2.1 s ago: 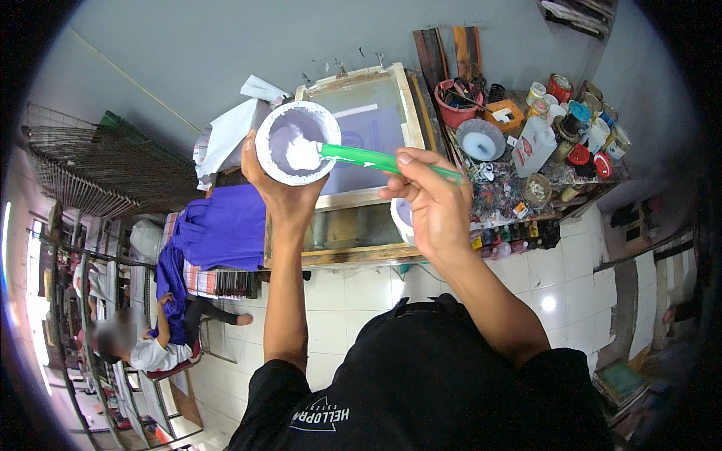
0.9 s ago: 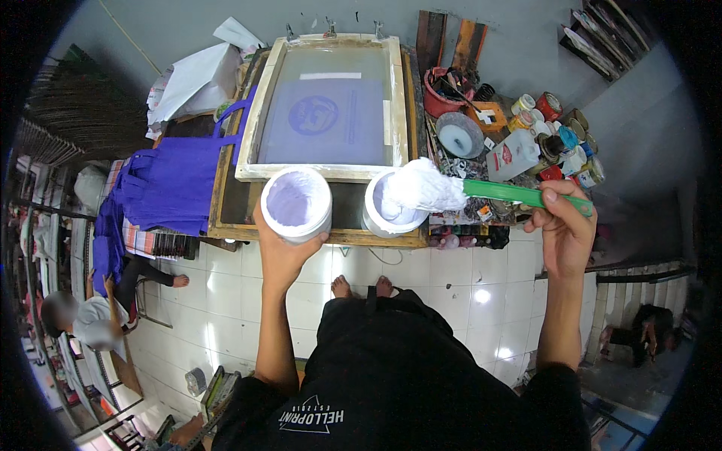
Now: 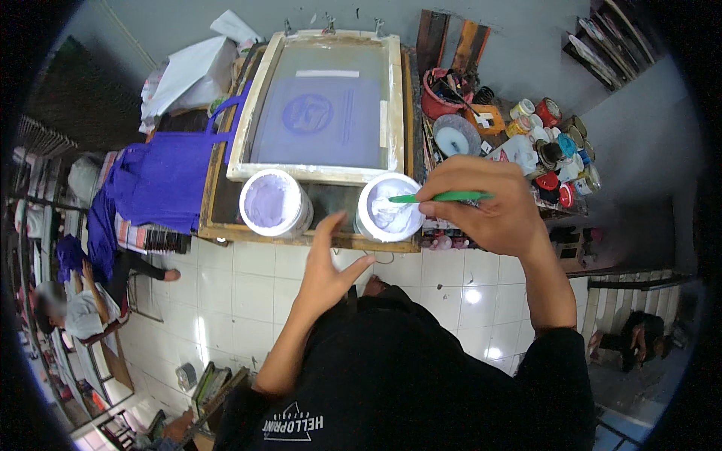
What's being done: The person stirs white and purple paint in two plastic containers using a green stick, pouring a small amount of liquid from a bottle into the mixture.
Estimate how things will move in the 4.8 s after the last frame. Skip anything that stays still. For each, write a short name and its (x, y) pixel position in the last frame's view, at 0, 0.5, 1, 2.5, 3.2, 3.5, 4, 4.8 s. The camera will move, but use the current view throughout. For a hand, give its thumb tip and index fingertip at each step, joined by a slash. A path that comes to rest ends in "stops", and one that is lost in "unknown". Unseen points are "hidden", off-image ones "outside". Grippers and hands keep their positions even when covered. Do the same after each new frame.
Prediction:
green-handled spatula: (429, 198) (435, 195) (428, 205) (490, 185) (483, 172) (497, 163) (394, 157) (282, 205)
left hand: (370, 259)/(341, 215) (400, 249)/(356, 189) (405, 244)/(378, 177) (391, 254)/(354, 190) (303, 242)/(254, 178) (303, 243)/(259, 176) (303, 254)/(266, 185) (305, 239)/(254, 174)
right hand: (424, 215)/(421, 202) (438, 205)/(435, 192) (463, 219)/(448, 210) (553, 193)/(551, 179) (518, 150)/(511, 151) (539, 131)/(532, 134) (471, 130)/(459, 123) (306, 198)/(301, 192)

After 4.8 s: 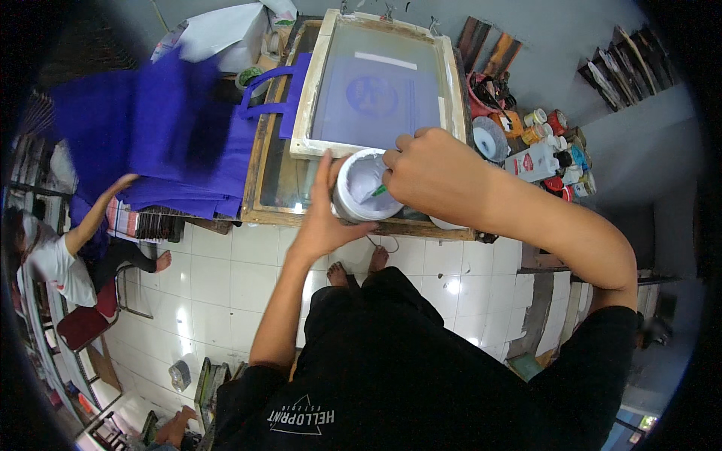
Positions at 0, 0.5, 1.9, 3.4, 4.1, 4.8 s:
nearly empty white plastic paint tub: (367, 187) (359, 180) (339, 183) (339, 203) (328, 202) (323, 203)
green-handled spatula: (381, 189) (365, 170) (346, 187) (352, 197) (351, 219) (342, 195)
left hand: (375, 226)/(321, 154) (359, 223)/(285, 160) (351, 210)/(307, 157) (353, 235)/(325, 170) (331, 245)/(299, 158) (329, 226)/(299, 164)
right hand: (411, 184)/(406, 177) (404, 168)/(404, 162) (376, 207)/(376, 198) (393, 219)/(367, 210) (375, 235)/(360, 228) (373, 222)/(350, 212)

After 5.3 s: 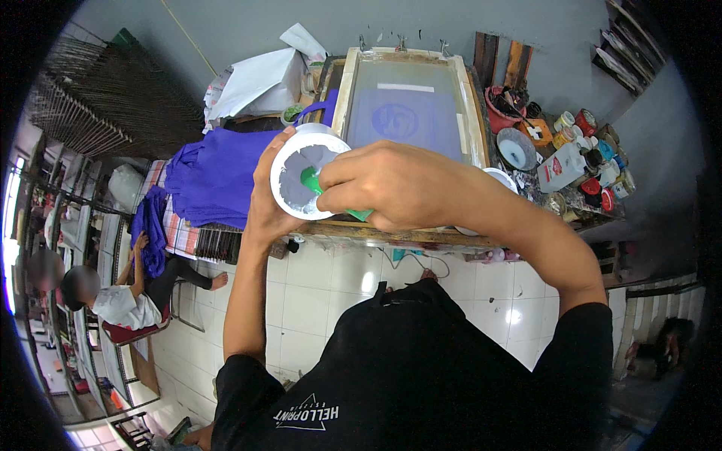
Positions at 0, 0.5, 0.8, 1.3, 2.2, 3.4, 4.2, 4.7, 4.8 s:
nearly empty white plastic paint tub: (309, 173) (311, 153) (320, 148) (314, 137) (303, 142) (282, 124) (309, 121) (346, 132) (372, 141)
green-handled spatula: (318, 186) (335, 168) (341, 152) (342, 139) (334, 152) (340, 152) (385, 135) (446, 146) (467, 153)
left hand: (333, 205)/(282, 140) (326, 184)/(282, 120) (331, 179)/(287, 112) (327, 163)/(281, 104) (328, 171)/(267, 111) (306, 128)/(227, 123) (327, 140)/(260, 123) (376, 168)/(301, 122) (398, 182)/(331, 126)
right hand: (357, 210)/(340, 206) (378, 186)/(357, 183) (383, 177)/(353, 169) (378, 162)/(352, 151) (380, 173)/(353, 168) (345, 151)/(346, 141) (415, 133)/(403, 130) (513, 162)/(496, 153) (537, 177)/(521, 165)

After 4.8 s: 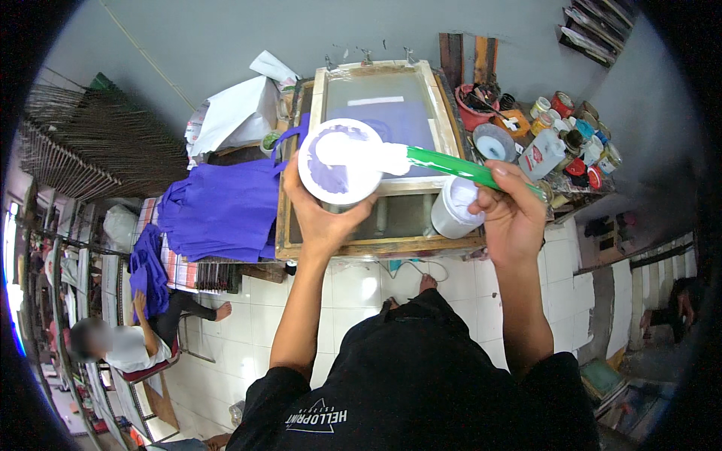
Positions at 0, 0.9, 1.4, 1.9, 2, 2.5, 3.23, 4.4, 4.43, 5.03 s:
nearly empty white plastic paint tub: (341, 162) (389, 213) (380, 208) (380, 208) (380, 208) (380, 208) (380, 208) (307, 191) (306, 190) (267, 166)
green-handled spatula: (434, 161) (513, 205) (517, 203) (540, 192) (544, 187) (518, 154) (394, 153) (340, 162) (336, 160) (318, 138)
left hand: (373, 198)/(302, 153) (398, 247)/(365, 198) (484, 241)/(441, 190) (481, 236)/(441, 187) (476, 242)/(439, 195) (405, 237)/(337, 208) (370, 255)/(294, 217) (308, 242)/(281, 147) (308, 239)/(276, 144) (295, 193)/(213, 138)
right hand: (507, 173)/(491, 164) (543, 220)/(532, 213) (556, 219)/(545, 213) (582, 200)/(579, 194) (587, 194)/(586, 187) (573, 148)/(569, 141) (421, 153)/(410, 149) (384, 170)/(357, 170) (381, 166)/(353, 167) (347, 138)/(325, 138)

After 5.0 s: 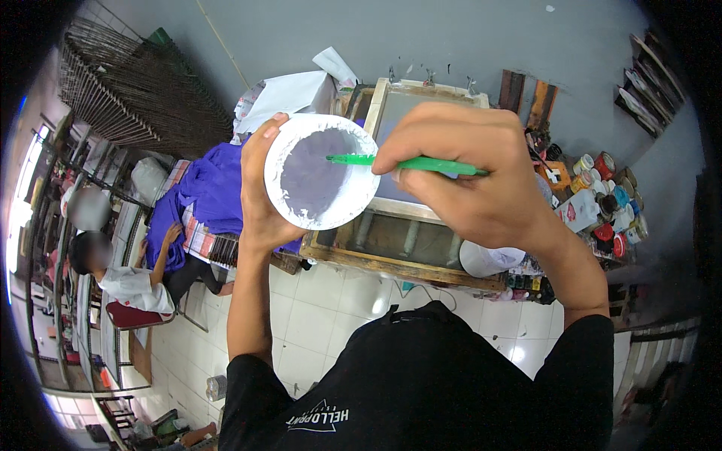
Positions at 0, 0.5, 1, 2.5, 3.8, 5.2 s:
nearly empty white plastic paint tub: (322, 170) (316, 170) (315, 175) (319, 174) (414, 240) (400, 232)
green-handled spatula: (384, 162) (369, 187) (369, 165) (387, 184) (549, 259) (571, 274)
left hand: (339, 201)/(274, 129) (338, 197)/(274, 126) (328, 185)/(265, 140) (329, 175)/(274, 160) (425, 274)/(398, 220) (518, 318)/(522, 273)
right hand: (411, 170)/(391, 165) (403, 196)/(375, 199) (383, 174)/(367, 168) (386, 194)/(381, 181) (571, 283)/(566, 275) (608, 301)/(604, 294)

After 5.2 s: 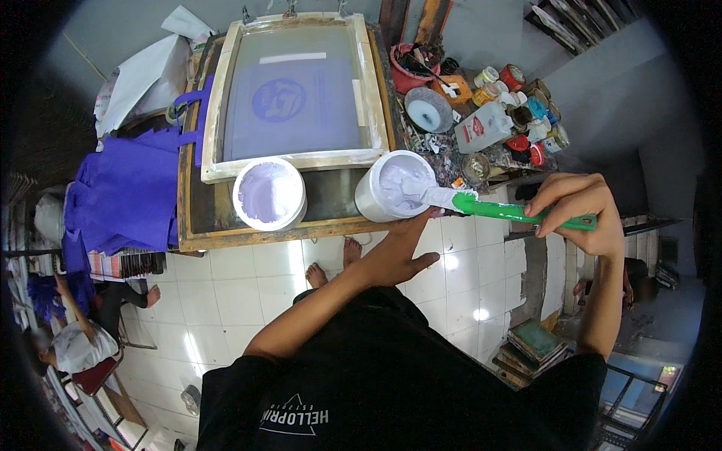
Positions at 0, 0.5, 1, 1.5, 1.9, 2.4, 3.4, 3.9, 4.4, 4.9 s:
nearly empty white plastic paint tub: (270, 194) (270, 194) (270, 194) (227, 211) (220, 217) (204, 209) (250, 222) (234, 246) (234, 232) (224, 230)
green-handled spatula: (494, 210) (497, 157) (355, 134) (237, 176) (211, 207) (213, 193) (247, 217) (244, 244) (250, 225) (237, 229)
left hand: (437, 257)/(430, 204) (334, 262)/(314, 231) (267, 246)/(189, 206) (267, 228)/(203, 203) (249, 261)/(193, 188) (238, 222)/(157, 201) (272, 239)/(212, 204) (256, 276)/(195, 226) (260, 246)/(201, 218) (255, 242)/(187, 220)
right hand: (548, 239)/(543, 233) (563, 180)/(563, 173) (412, 147)/(400, 134) (280, 177)/(248, 182) (264, 222)/(243, 219) (231, 189)/(218, 191) (268, 231)/(257, 229) (257, 249)/(251, 245) (254, 233)/(247, 225) (249, 240)/(243, 234)

